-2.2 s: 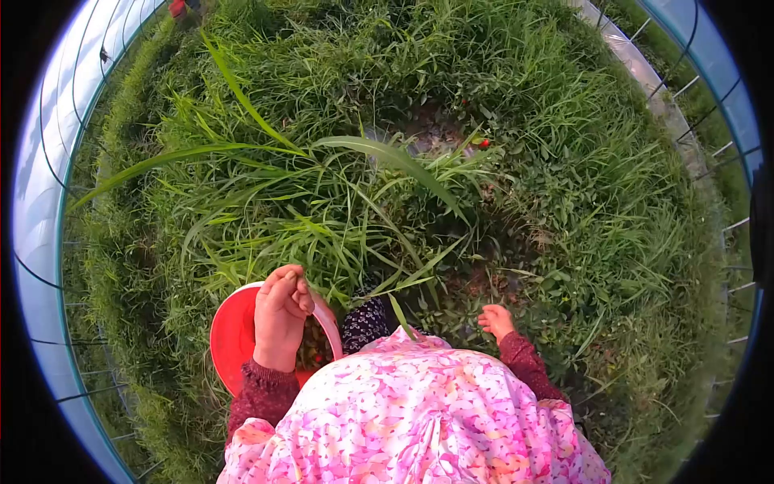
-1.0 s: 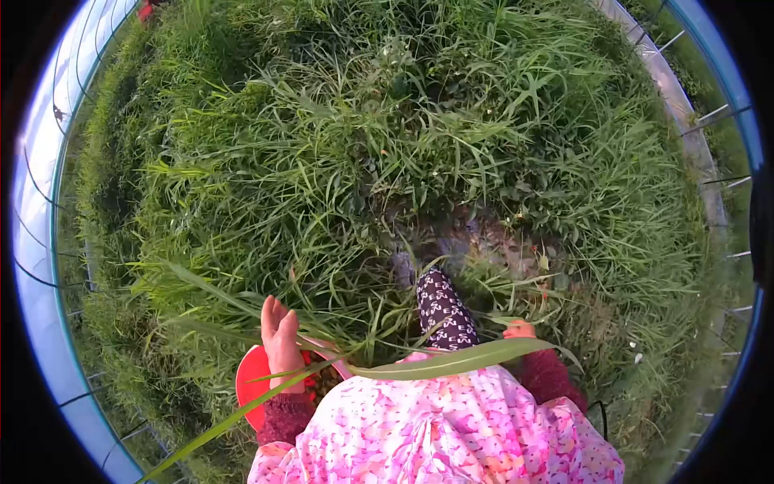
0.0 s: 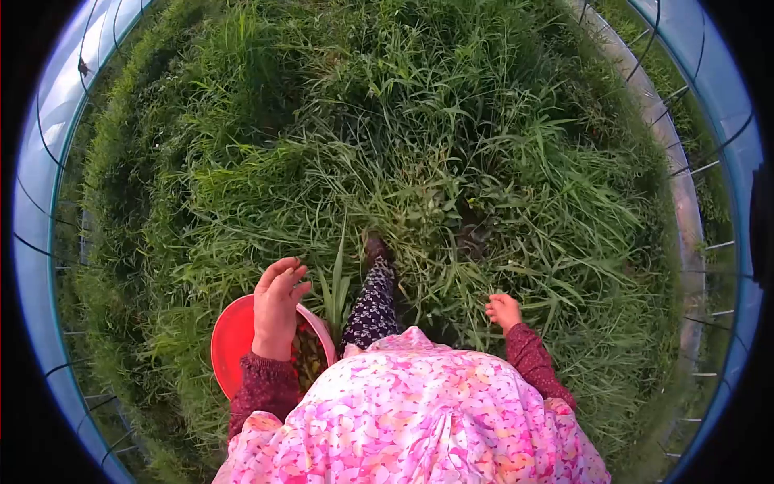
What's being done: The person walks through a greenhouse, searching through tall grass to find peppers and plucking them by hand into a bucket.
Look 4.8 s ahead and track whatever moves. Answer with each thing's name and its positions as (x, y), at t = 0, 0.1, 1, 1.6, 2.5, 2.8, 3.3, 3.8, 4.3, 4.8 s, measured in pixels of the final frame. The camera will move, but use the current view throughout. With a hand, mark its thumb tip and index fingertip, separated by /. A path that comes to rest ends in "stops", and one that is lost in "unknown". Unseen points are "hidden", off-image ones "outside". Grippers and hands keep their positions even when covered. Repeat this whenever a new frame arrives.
red plastic bucket: (273, 348) (253, 294) (272, 22) outside outside outside outside outside outside outside
left hand: (287, 275)/(289, 263) (268, 230)/(271, 222) (276, 14)/(279, 14) outside outside outside outside outside outside outside
right hand: (491, 299)/(488, 296) (478, 277)/(476, 276) (450, 116)/(450, 121) (377, 7)/(375, 11) outside outside outside outside outside outside

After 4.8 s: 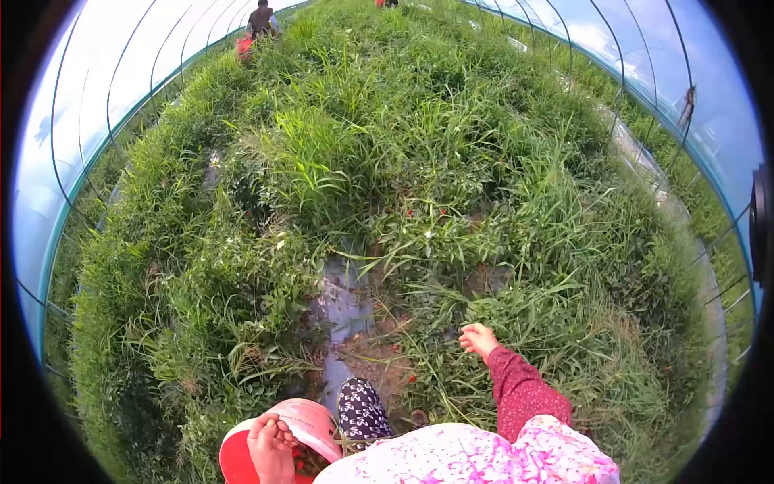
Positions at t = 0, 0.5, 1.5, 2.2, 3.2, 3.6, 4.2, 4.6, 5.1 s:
red plastic bucket: (281, 445) (215, 247) (318, 111) (329, 69) (336, 42) (336, 42) (339, 30) (346, 29) (363, 17)
left hand: (272, 422)/(276, 415) (236, 222)/(240, 219) (327, 105)/(331, 104) (332, 68)/(334, 69) (335, 40)/(336, 41) (336, 42)/(337, 42) (340, 29)/(341, 29) (349, 30)/(350, 31) (362, 18)/(363, 18)
right hand: (468, 335)/(464, 333) (434, 294)/(433, 297) (452, 204)/(451, 208) (405, 121)/(404, 125) (405, 78)/(405, 81) (389, 70)/(389, 73) (391, 59)/(391, 61) (395, 59)/(395, 62) (411, 47)/(411, 49)

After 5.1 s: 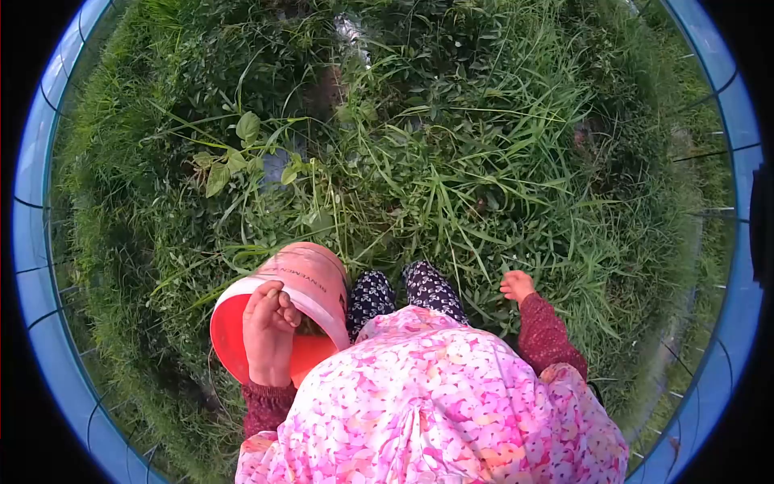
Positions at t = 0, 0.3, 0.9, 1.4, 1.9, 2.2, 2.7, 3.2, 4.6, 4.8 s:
red plastic bucket: (283, 312) (254, 266) (206, 149) (172, 68) (209, 0) outside outside outside outside outside
left hand: (273, 294)/(278, 285) (260, 243)/(268, 231) (238, 87)/(243, 83) (188, 48)/(193, 45) outside outside outside outside outside outside
right hand: (506, 277)/(504, 275) (487, 170)/(483, 167) (497, 212)/(497, 212) (327, 34)/(328, 37) (383, 28)/(384, 33) outside outside outside outside outside

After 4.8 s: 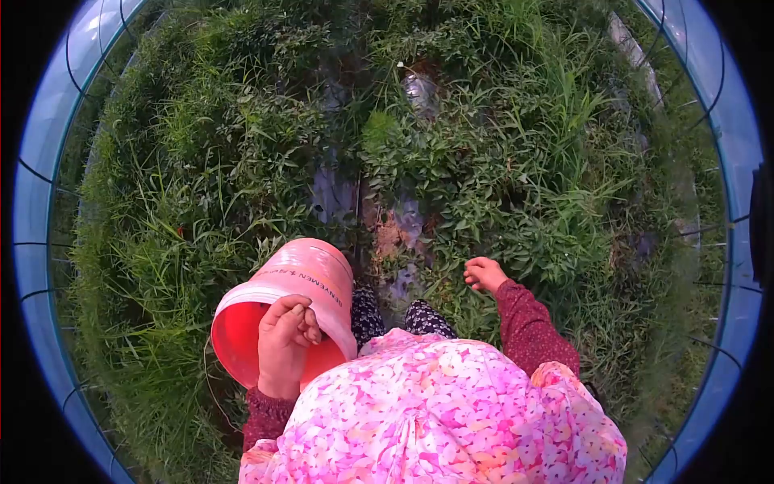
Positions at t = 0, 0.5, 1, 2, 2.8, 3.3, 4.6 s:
red plastic bucket: (287, 312) (196, 211) (224, 121) outside outside outside outside
left hand: (293, 307)/(300, 298) (216, 155)/(221, 149) (222, 92)/(226, 90) outside outside outside outside
right hand: (470, 268)/(467, 267) (425, 245)/(425, 246) (426, 201)/(426, 205) (420, 33)/(420, 37) outside/(421, 0) outside outside

